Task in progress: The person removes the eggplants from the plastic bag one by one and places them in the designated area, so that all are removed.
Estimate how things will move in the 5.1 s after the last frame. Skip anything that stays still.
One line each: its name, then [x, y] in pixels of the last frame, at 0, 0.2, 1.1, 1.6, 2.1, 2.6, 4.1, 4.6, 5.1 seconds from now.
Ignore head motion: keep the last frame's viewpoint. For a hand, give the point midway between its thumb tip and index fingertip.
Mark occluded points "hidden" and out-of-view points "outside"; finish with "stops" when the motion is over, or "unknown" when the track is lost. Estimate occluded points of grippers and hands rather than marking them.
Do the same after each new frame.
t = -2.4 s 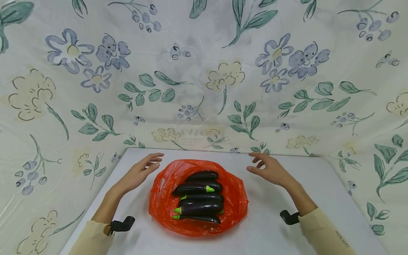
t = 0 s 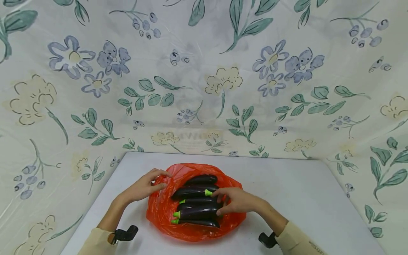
dark purple eggplant: [198, 213] [198, 213] [198, 210] [202, 203] [211, 191] [225, 179] [253, 175] [251, 179] [251, 180]
right hand: [205, 203] [204, 205] [205, 208] [208, 202] [216, 193] [227, 184] [249, 181] stops

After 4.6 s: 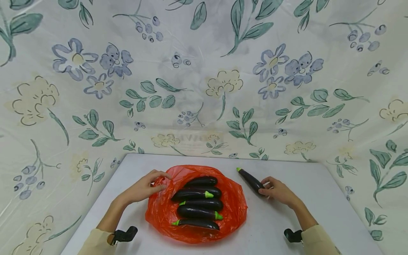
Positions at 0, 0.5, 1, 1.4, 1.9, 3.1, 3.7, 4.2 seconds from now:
right hand: [248, 186] [248, 185] [247, 184] [246, 184] [247, 184] [235, 178] [216, 181] [202, 188]

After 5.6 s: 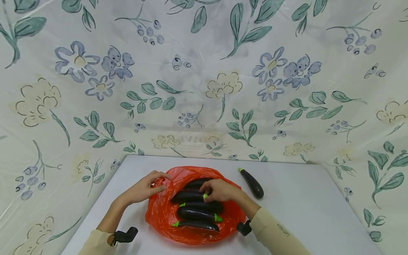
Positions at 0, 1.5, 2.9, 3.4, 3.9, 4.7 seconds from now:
dark purple eggplant: [190, 196] [193, 197] [207, 183] [219, 177] [228, 173] [243, 170]
right hand: [192, 195] [198, 193] [216, 182] [226, 178] [233, 176] [246, 176]

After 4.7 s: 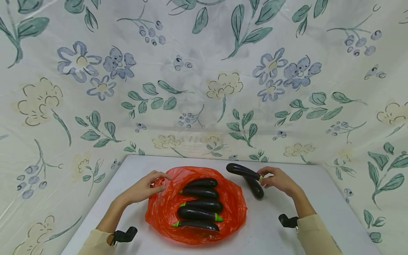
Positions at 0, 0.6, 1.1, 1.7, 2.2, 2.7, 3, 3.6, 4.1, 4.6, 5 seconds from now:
dark purple eggplant: [244, 171] [250, 171] [254, 171] [257, 173] [258, 176] [257, 178] [255, 178] [254, 181] [253, 175] stops
right hand: [247, 176] [253, 177] [257, 178] [261, 181] [261, 184] [258, 187] [257, 188] [256, 188] [257, 189] [252, 182] [241, 178]

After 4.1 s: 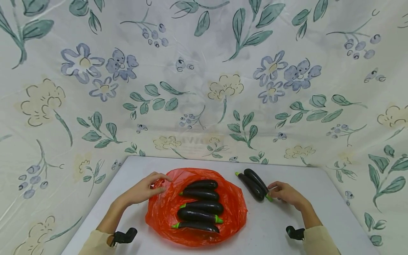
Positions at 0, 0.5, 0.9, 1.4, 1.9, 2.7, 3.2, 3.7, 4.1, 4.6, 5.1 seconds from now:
right hand: [257, 190] [252, 183] [242, 179] [225, 182] [211, 193] [202, 200] [201, 201] [201, 203] [201, 201] stops

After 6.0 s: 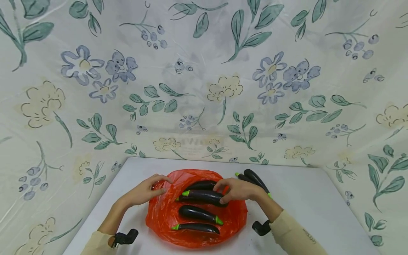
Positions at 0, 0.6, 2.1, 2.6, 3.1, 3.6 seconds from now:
dark purple eggplant: [206, 196] [211, 191] [225, 185] [228, 184] [232, 182] [236, 181]
right hand: [207, 195] [212, 191] [224, 185] [226, 184] [231, 182] [233, 181]

